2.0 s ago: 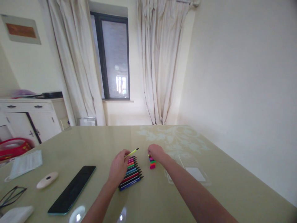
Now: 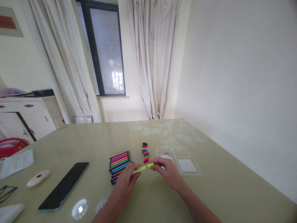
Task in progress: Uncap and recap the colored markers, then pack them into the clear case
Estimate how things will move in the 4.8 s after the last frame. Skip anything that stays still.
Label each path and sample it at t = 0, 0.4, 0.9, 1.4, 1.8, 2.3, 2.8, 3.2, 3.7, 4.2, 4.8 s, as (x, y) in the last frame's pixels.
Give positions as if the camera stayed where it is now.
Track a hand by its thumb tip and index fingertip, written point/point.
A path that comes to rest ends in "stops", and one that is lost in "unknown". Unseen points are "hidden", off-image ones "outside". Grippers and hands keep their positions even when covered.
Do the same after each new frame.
yellow marker: (142, 169) (141, 171) (140, 172) (143, 177) (148, 188) stops
yellow marker cap: (150, 165) (149, 167) (148, 169) (154, 170) (161, 187) stops
magenta marker: (119, 160) (119, 160) (119, 160) (119, 160) (119, 160) (119, 160) (119, 160) (119, 160) (120, 160) (121, 160) (131, 161)
magenta marker cap: (146, 162) (146, 162) (146, 162) (146, 162) (146, 162) (148, 165) (150, 174) (150, 176) (148, 168) (148, 167) (149, 159)
left hand: (140, 172)/(142, 169) (141, 173)/(142, 172) (141, 173)/(143, 171) (131, 163)/(132, 162) (125, 174)/(124, 174) (115, 158)/(118, 157) (114, 159)/(116, 160) (114, 159)/(116, 159) (115, 161)/(116, 162) (116, 162)/(117, 163) (127, 161)/(130, 159)
right hand: (150, 166)/(147, 163) (150, 168)/(147, 167) (150, 169)/(147, 168) (155, 170)/(154, 171) (151, 166)/(151, 167) (151, 165)/(148, 166) (156, 176)/(150, 175) (155, 179)/(149, 178) (152, 170)/(145, 170) (152, 168)/(146, 167) (152, 160)/(148, 158)

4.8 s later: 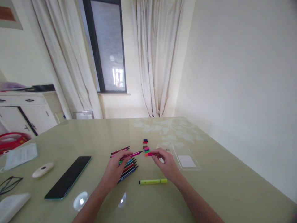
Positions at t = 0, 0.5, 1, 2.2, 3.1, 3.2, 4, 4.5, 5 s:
magenta marker: (133, 155) (137, 158) (141, 161) (143, 180) stops
magenta marker cap: (151, 154) (149, 155) (151, 160) (156, 176) stops
pink marker: (119, 153) (119, 153) (119, 153) (132, 152) (142, 160) (142, 160) (144, 177) stops
pink marker cap: (147, 149) (147, 149) (147, 149) (151, 151) (150, 158) (151, 159) (156, 173) stops
brown marker: (120, 151) (120, 151) (120, 151) (120, 151) (120, 151) (120, 151) (121, 152) (123, 147) (137, 154)
brown marker cap: hidden hidden hidden hidden (145, 147) (145, 147) (144, 146) (144, 146) (154, 152)
left hand: (128, 156)/(132, 154) (133, 160)/(136, 158) (137, 162)/(139, 162) (126, 153)/(128, 152) (136, 162)/(138, 161) (138, 163)/(140, 162) (113, 153)/(115, 154) (118, 148)/(120, 146) (133, 156)/(133, 154)
right hand: (153, 155)/(149, 154) (152, 156)/(148, 154) (149, 160)/(147, 159) (150, 150)/(150, 151) (150, 158)/(150, 158) (149, 160)/(149, 160) (147, 152)/(145, 153) (145, 146)/(143, 147) (153, 153)/(151, 151)

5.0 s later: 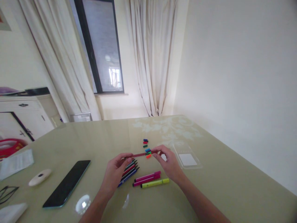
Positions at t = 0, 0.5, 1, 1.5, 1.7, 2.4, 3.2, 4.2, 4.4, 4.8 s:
brown marker: (137, 155) (139, 155) (139, 155) (142, 158) (144, 161) (146, 175) stops
brown marker cap: (154, 152) (153, 153) (154, 152) (154, 156) (154, 158) (157, 173) (160, 177) stops
blue marker: (128, 177) (128, 177) (128, 177) (128, 177) hidden hidden (129, 165) (139, 159) (139, 161) (139, 163)
blue marker cap: (146, 140) (146, 140) (146, 140) (146, 140) (146, 140) (146, 140) (144, 139) (156, 152) (156, 154) (154, 157)
left hand: (133, 157)/(133, 155) (132, 158)/(132, 155) (133, 158)/(133, 155) (136, 161)/(136, 157) (139, 164)/(140, 160) (133, 178)/(133, 174) (124, 169)/(125, 168) (135, 163)/(138, 161) (137, 164)/(138, 163) (137, 165)/(138, 164)
right hand: (153, 153)/(151, 152) (152, 154)/(151, 152) (153, 155)/(151, 152) (151, 157)/(150, 155) (151, 159)/(149, 158) (157, 173)/(152, 175) (147, 139)/(144, 141) (156, 155)/(153, 152) (155, 155)/(152, 153) (152, 158)/(149, 156)

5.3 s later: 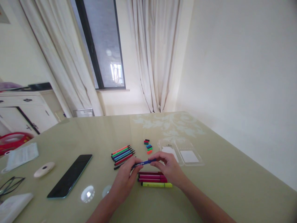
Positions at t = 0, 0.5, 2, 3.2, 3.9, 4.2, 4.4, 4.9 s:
blue marker: (142, 164) (145, 166) (142, 171) stops
blue marker cap: (151, 161) (156, 163) (155, 169) stops
dark purple marker: (123, 155) (123, 155) (140, 157) (141, 167) stops
dark purple marker cap: (149, 147) (149, 147) (154, 154) (153, 165) stops
bright green marker: (121, 153) (121, 153) (121, 153) (122, 151) (133, 151) (139, 156) (140, 157) (145, 160)
bright green marker cap: (150, 149) (150, 149) (150, 149) (150, 149) (152, 152) (153, 154) (153, 154) (153, 158)
left hand: (142, 165)/(143, 165) (117, 153)/(120, 153) (135, 158)/(138, 157) (116, 151)/(119, 151) (128, 153)/(130, 150) (136, 158)/(139, 156) (136, 159)/(139, 157) (139, 161)/(143, 160)
right hand: (151, 161)/(149, 159) (157, 164)/(154, 163) (154, 155)/(152, 154) (154, 162)/(152, 163) (153, 152)/(153, 152) (154, 155)/(154, 154) (154, 155)/(153, 155) (153, 158)/(152, 159)

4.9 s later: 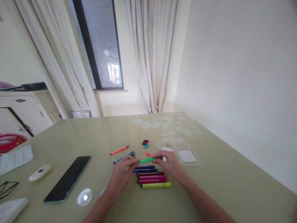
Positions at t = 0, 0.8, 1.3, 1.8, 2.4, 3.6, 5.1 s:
bright green marker: (144, 161) (137, 166) stops
orange marker: (119, 151) (121, 151) (122, 147) (130, 151) (139, 156) (117, 151) (118, 156)
dark green marker: (124, 160) (124, 160) (124, 160) (124, 160) (124, 160) (124, 160) (140, 160)
dark green marker cap: hidden hidden (145, 144) (145, 145) (155, 152) (154, 155) (152, 158)
left hand: (138, 162)/(142, 161) (115, 153)/(117, 153) (116, 150)/(120, 148) (125, 151)/(126, 149) (135, 158)/(136, 154) (116, 151)/(116, 151) (135, 161)/(137, 161)
right hand: (152, 159)/(151, 160) (148, 149)/(145, 150) (144, 145)/(144, 144) (146, 147)/(144, 146) (154, 153)/(152, 151) (153, 156)/(151, 155) (151, 159)/(149, 157)

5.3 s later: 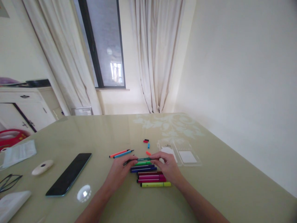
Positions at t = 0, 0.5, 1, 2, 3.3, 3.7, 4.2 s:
orange marker: (119, 153) (119, 153) (120, 153) (138, 154) (139, 165) stops
orange marker cap: (148, 154) (148, 154) (149, 153) (151, 151) (151, 162) (151, 162) hidden
dark green marker: (142, 159) (139, 170) (138, 173) stops
dark green marker cap: (152, 159) (151, 167) (151, 171) stops
red marker: (125, 161) (125, 161) (125, 161) hidden (124, 155) (124, 157) (135, 158)
red marker cap: (146, 142) (146, 142) (146, 142) (146, 142) (146, 142) (146, 144) (149, 154)
left hand: (137, 161)/(139, 160) (123, 154)/(123, 156) (115, 153)/(117, 154) (133, 155)/(136, 154) (122, 158)/(123, 156) (123, 159)/(123, 157) (135, 159)/(134, 158)
right hand: (152, 159)/(150, 158) (151, 162)/(151, 163) (149, 152)/(149, 154) (149, 152)/(148, 151) (146, 143)/(145, 143) (146, 146)/(144, 146) (148, 155)/(146, 154)

